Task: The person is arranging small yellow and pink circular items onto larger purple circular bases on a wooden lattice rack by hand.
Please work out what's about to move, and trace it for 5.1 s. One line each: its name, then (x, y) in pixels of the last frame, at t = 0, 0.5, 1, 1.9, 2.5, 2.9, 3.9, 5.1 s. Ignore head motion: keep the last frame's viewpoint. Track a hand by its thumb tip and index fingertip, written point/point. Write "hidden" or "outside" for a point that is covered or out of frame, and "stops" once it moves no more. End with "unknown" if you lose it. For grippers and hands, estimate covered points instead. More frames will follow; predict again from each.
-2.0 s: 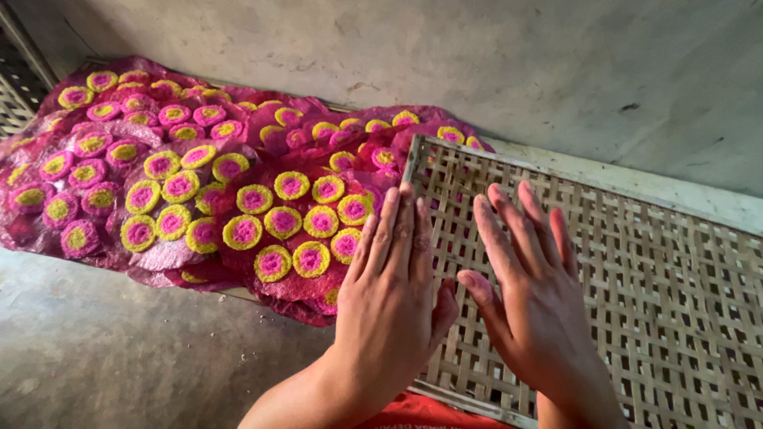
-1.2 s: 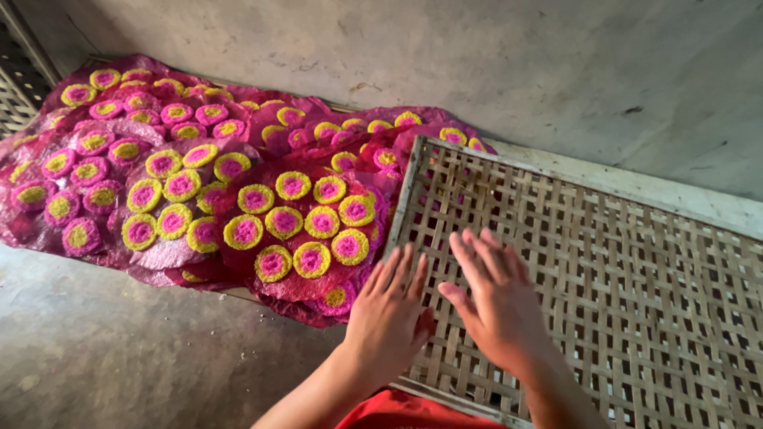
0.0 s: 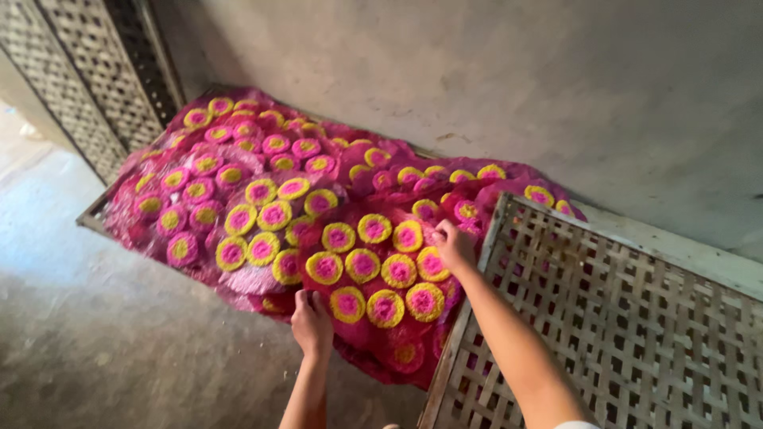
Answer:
dark magenta round mat: (377, 274) (528, 336) outside outside stops
yellow disc with pink center: (408, 236) (599, 314) outside outside outside outside outside outside
yellow disc with pink center: (374, 228) (543, 283) outside outside outside outside outside outside
yellow disc with pink center: (339, 237) (501, 269) outside outside outside outside outside outside
yellow disc with pink center: (434, 263) (597, 362) outside outside stops
yellow disc with pink center: (324, 267) (480, 279) outside stops
yellow disc with pink center: (362, 265) (511, 311) outside outside stops
yellow disc with pink center: (398, 271) (548, 345) outside outside stops
yellow disc with pink center: (424, 302) (563, 399) outside outside stops
yellow disc with pink center: (385, 309) (517, 373) outside outside stops
yellow disc with pink center: (347, 304) (487, 332) outside outside stops
left hand: (316, 292)/(309, 291) (469, 292)/(466, 287) outside outside outside outside outside outside
right hand: (432, 232)/(437, 230) (621, 333)/(622, 331) outside outside outside outside outside outside

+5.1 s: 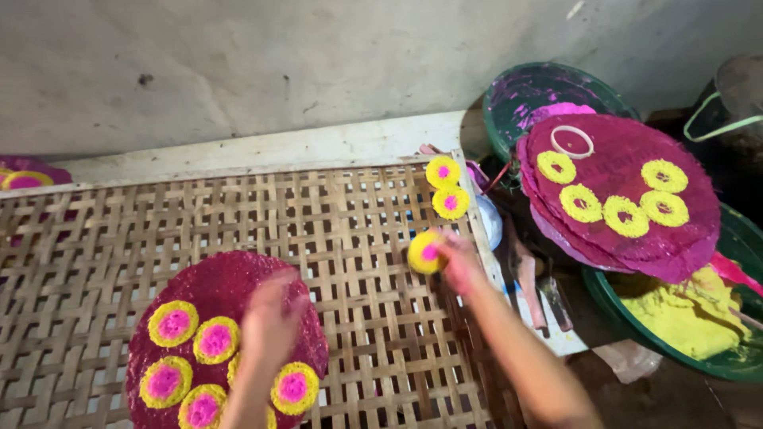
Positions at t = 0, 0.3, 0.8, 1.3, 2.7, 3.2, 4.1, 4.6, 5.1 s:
yellow disc with pink center: (427, 251) (459, 230) (473, 216) stops
yellow disc with pink center: (294, 389) (294, 389) (308, 384) (451, 277) (483, 244) stops
yellow disc with pink center: (173, 323) (173, 323) (173, 323) (179, 315) (456, 294) (477, 290) (498, 271) stops
yellow disc with pink center: (216, 340) (216, 340) (216, 340) (216, 340) (216, 340) (224, 319) (494, 309) (509, 307) (509, 307)
yellow disc with pink center: (235, 369) (235, 369) (235, 369) (235, 369) (235, 369) (235, 369) (279, 356) (343, 343) (509, 340)
left hand: (305, 300)/(290, 279) (276, 357)/(275, 332) (307, 380)/(298, 361) (233, 311)/(194, 298) (278, 339)/(251, 311) (221, 317)/(199, 301) (277, 371)/(263, 338) (351, 354)/(343, 351) (293, 398)/(303, 351)
right hand: (432, 241)/(430, 228) (459, 230)/(466, 213) (396, 314)/(394, 311) (453, 276)/(456, 263) (459, 295)/(463, 279) (485, 291)/(502, 270) (500, 310)/(503, 294) (467, 329)/(468, 314) (508, 342)/(514, 323)

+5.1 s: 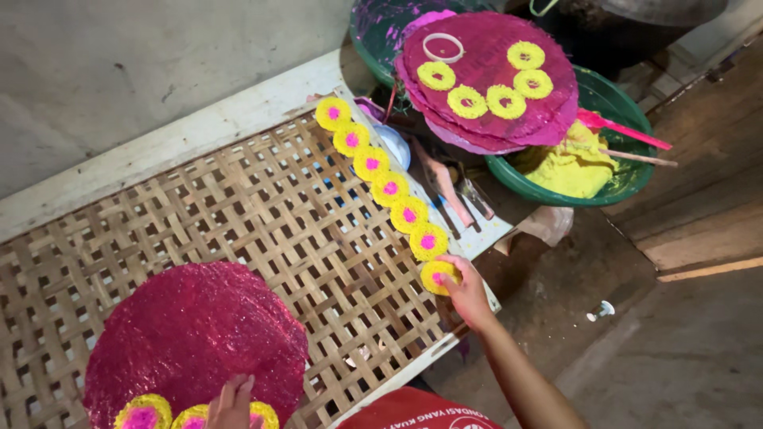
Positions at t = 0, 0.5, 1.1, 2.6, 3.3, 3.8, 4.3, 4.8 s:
dark magenta round mat: (198, 355) (198, 355) (198, 355) (198, 355) (198, 355) (198, 355) (198, 355) (228, 287)
yellow disc with pink center: (260, 418) (264, 428) (460, 314) hidden hidden hidden (438, 277) hidden
yellow disc with pink center: (193, 422) (193, 422) (193, 422) (317, 157) (317, 131) (325, 135) stops
yellow disc with pink center: (143, 417) (143, 417) (143, 417) (143, 417) (184, 317) (241, 241) (320, 159) (304, 151)
left hand: (260, 414)/(255, 366) (236, 411)/(224, 390) (204, 369)/(170, 357) (162, 315)/(143, 301) (223, 343)/(210, 341) (304, 269)/(285, 259) (279, 307)/(264, 297) (190, 348)/(146, 357)
right hand: (439, 278)/(439, 259) (438, 282)/(447, 260) (458, 312)/(459, 296) (316, 161)/(319, 142) (320, 124)/(313, 106) (298, 260)/(288, 258) (337, 165)/(340, 152) (325, 173)/(321, 154)

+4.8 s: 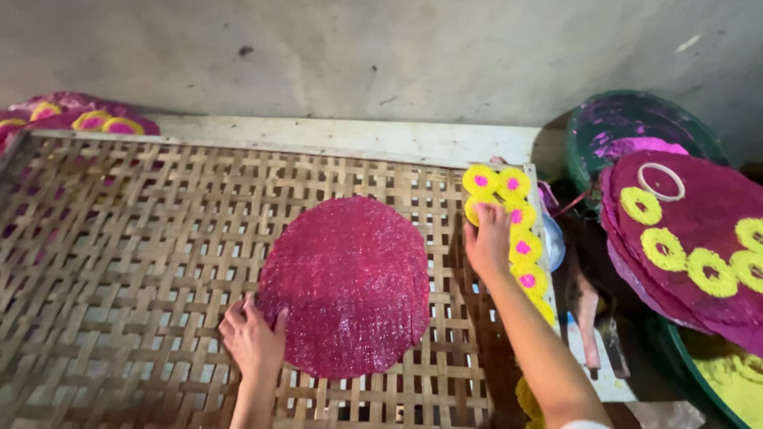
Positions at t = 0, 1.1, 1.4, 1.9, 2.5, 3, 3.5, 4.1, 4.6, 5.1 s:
dark magenta round mat: (345, 287) (79, 329) (90, 294) stops
yellow disc with pink center: (479, 210) (503, 202) stops
left hand: (283, 312)/(251, 300) outside outside outside outside outside outside outside outside outside
right hand: (467, 224)/(475, 206) (254, 383)/(252, 369) (235, 392)/(229, 379) (188, 377)/(181, 370) outside outside outside outside outside outside

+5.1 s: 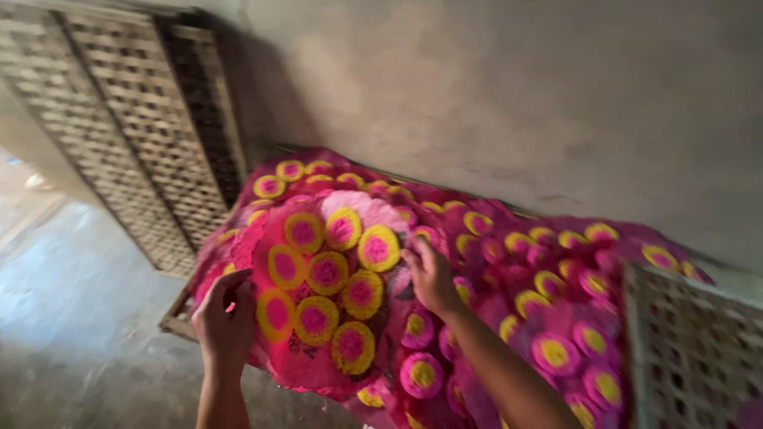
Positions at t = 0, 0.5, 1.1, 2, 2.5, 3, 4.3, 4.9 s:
pink printed round mat: (327, 288) outside outside outside stops
yellow disc with pink center: (378, 248) outside outside outside outside outside outside outside
yellow disc with pink center: (343, 229) outside outside outside outside outside outside outside
yellow disc with pink center: (304, 232) (714, 428) outside outside outside outside outside outside
yellow disc with pink center: (327, 272) outside outside outside stops
yellow disc with pink center: (362, 293) outside outside outside stops
yellow disc with pink center: (353, 347) outside outside outside stops
left hand: (246, 286)/(244, 273) outside/(673, 424) outside outside outside outside outside outside
right hand: (406, 254)/(410, 247) outside outside outside outside outside outside outside

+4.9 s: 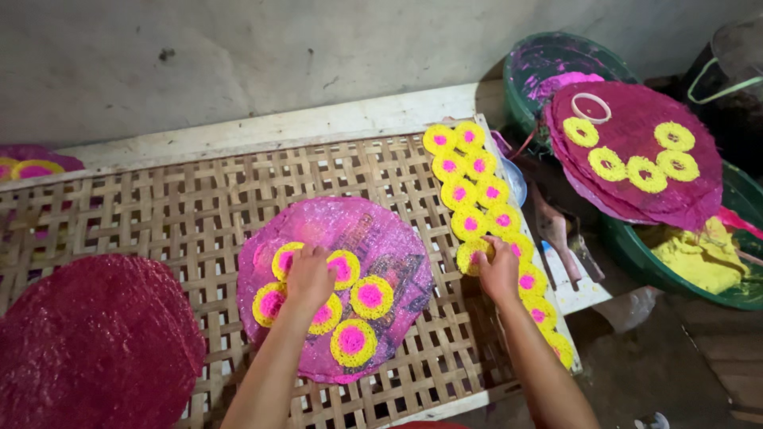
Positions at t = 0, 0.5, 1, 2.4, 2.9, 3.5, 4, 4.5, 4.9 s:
yellow disc with pink center: (475, 256) (474, 254) (474, 254) (480, 250) (582, 161) (604, 118) stops
yellow disc with pink center: (341, 269) (415, 291) (486, 284) (493, 283) stops
yellow disc with pink center: (371, 297) (371, 297) (367, 295) (497, 318) stops
left hand: (335, 269)/(327, 252) (419, 309)/(410, 289) (361, 295)/(354, 277) (327, 326)/(323, 310) (304, 313)/(296, 300) (307, 314)/(298, 298) (306, 311)/(298, 294) (307, 302)/(298, 287) (307, 301)/(297, 285)
right hand: (478, 252)/(485, 236) (437, 286)/(423, 279) (489, 282)/(501, 267) (486, 254)/(495, 237) (583, 169)/(592, 159) (446, 220)/(443, 211) (375, 323)/(369, 310) (363, 341)/(357, 329) (366, 338)/(360, 326)

